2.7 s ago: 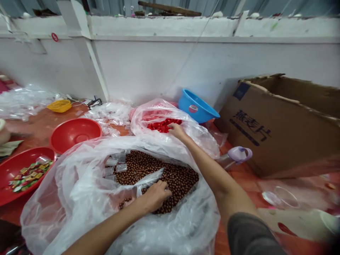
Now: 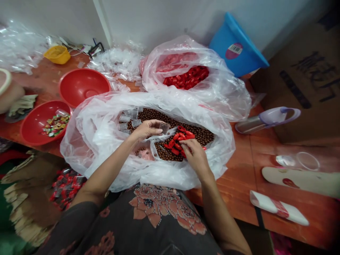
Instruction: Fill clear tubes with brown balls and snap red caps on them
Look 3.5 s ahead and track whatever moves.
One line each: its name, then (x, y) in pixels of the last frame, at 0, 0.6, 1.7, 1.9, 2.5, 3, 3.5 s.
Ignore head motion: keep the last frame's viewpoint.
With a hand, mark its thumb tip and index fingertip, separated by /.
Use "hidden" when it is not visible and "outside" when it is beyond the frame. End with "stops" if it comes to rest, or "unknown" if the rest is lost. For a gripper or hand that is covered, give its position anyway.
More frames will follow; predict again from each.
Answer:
clear plastic tube: (164, 128) (161, 137) (164, 142) (163, 144) (161, 145) (167, 153) (166, 151)
red cap: hidden hidden (175, 135) (175, 138) (175, 141) (180, 147) (169, 145)
left hand: (164, 131)/(166, 124) (160, 141)/(160, 134) (162, 146)/(164, 140) (161, 147)/(164, 142) (159, 147)/(162, 142) (167, 154)/(170, 150) (164, 152)/(168, 147)
right hand: (183, 144)/(178, 142) (173, 140)/(170, 136) (169, 143)/(169, 130) (166, 149)/(167, 133) (167, 150)/(168, 133) (182, 140)/(178, 138) (173, 152)/(174, 146)

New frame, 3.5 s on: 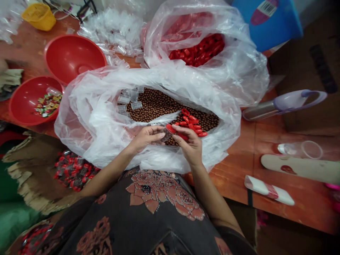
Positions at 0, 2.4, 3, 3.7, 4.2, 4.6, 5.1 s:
clear plastic tube: (166, 135) (160, 148) (160, 146) (142, 136) stops
clear plastic tube: hidden hidden hidden (137, 105) (159, 108) (172, 106) (166, 107)
red cap: (171, 129) (162, 141) (161, 138) (147, 139) stops
red cap: hidden hidden hidden hidden (177, 133) (172, 135) (184, 125)
right hand: (174, 136)/(176, 129) (155, 150)/(160, 132) (154, 152)/(159, 133) (173, 134)/(166, 132) (177, 134)/(176, 131) (176, 137)/(171, 132) (184, 128)/(186, 115)

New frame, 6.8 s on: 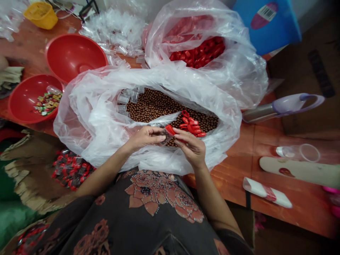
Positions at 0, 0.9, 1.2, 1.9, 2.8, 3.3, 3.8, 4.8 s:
clear plastic tube: (166, 137) (165, 142) (162, 141) (163, 143) (147, 140) stops
clear plastic tube: hidden hidden hidden hidden (151, 108) (169, 105) (174, 105) (163, 117)
red cap: (171, 130) (167, 134) (164, 135) (164, 136) (147, 134) stops
red cap: hidden hidden hidden hidden hidden (199, 119) (194, 125) (192, 119)
left hand: (167, 139)/(170, 136) (165, 126)/(176, 132) (163, 127)/(170, 124) unknown
right hand: (176, 141)/(174, 134) (162, 150)/(171, 137) (173, 141)/(180, 131) (158, 150)/(162, 131) (185, 114)/(185, 110) (196, 117)/(197, 115) (190, 128)/(191, 119) (188, 122)/(194, 110)

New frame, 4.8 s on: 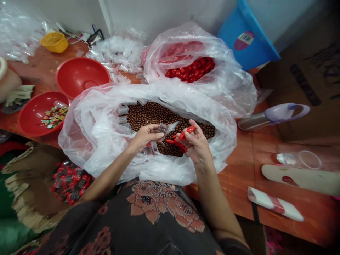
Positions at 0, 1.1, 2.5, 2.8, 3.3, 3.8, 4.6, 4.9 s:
clear plastic tube: (162, 129) (162, 137) (162, 146) (161, 148) (163, 150) (153, 153) (148, 147) (148, 147)
clear plastic tube: hidden hidden hidden hidden hidden hidden (137, 119) (159, 119)
red cap: (189, 130) (171, 131) (164, 138) (161, 141) (164, 142) (154, 145) (147, 140) (147, 140)
left hand: (165, 136)/(165, 129) (162, 141)/(164, 134) (160, 129)/(169, 136) (160, 133)/(169, 133) (163, 132)/(169, 146) (150, 131)/(152, 133) (140, 122)/(142, 121) (163, 120)/(160, 118)
right hand: (185, 133)/(190, 122) (172, 134)/(168, 129) (159, 150)/(162, 134) (164, 151)/(167, 136) (156, 158)/(162, 136) (149, 161)/(152, 143) (170, 144)/(169, 143) (177, 143)/(175, 135)

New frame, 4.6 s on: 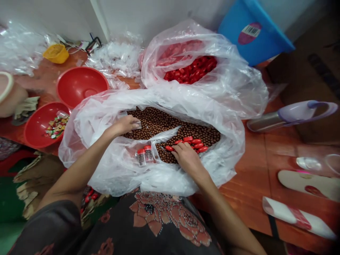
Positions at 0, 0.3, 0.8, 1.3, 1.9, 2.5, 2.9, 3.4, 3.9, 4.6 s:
clear plastic tube: (137, 125) (159, 124) (170, 119) (157, 135) (164, 153) (162, 155) (157, 156) stops
red cap: hidden (177, 145) (188, 142) (181, 149) (174, 147) (166, 151) (163, 152) (161, 157) (163, 156) (161, 152)
left hand: (139, 128)/(142, 127) (164, 124)/(161, 123) (175, 125)/(175, 117) (158, 141)/(159, 133) (166, 160)/(168, 150) (163, 158)/(166, 149) (162, 160)/(164, 148) (164, 162)/(165, 153) (165, 162)/(166, 151) (161, 160)/(162, 151)
right hand: (172, 151)/(171, 150) (179, 151)/(177, 142) (188, 148)/(191, 137) (185, 145)/(191, 139) (180, 146)/(185, 144) (172, 152)/(166, 148) (167, 162)/(161, 149) (167, 165)/(159, 153) (169, 164)/(164, 152) (159, 161)/(158, 145)

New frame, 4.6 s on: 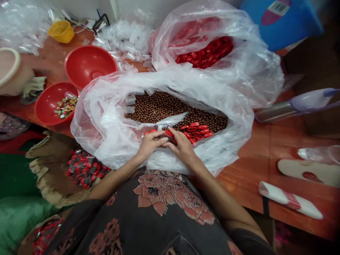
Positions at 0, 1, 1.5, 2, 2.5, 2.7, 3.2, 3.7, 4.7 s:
clear plastic tube: (164, 137) (167, 150) (164, 144) (164, 145) (159, 144) (139, 136) (152, 138) (142, 133) hidden
red cap: (168, 133) (166, 142) (166, 137) (164, 138) (161, 137) (139, 131) (151, 134) (140, 128) hidden
right hand: (165, 141)/(165, 126) (161, 150)/(161, 137) (174, 134)/(177, 129) (158, 150)/(163, 131) (157, 151)/(159, 131) (170, 139)/(165, 134) (155, 145)/(154, 129) (151, 135)/(149, 126) (154, 146)/(150, 140)

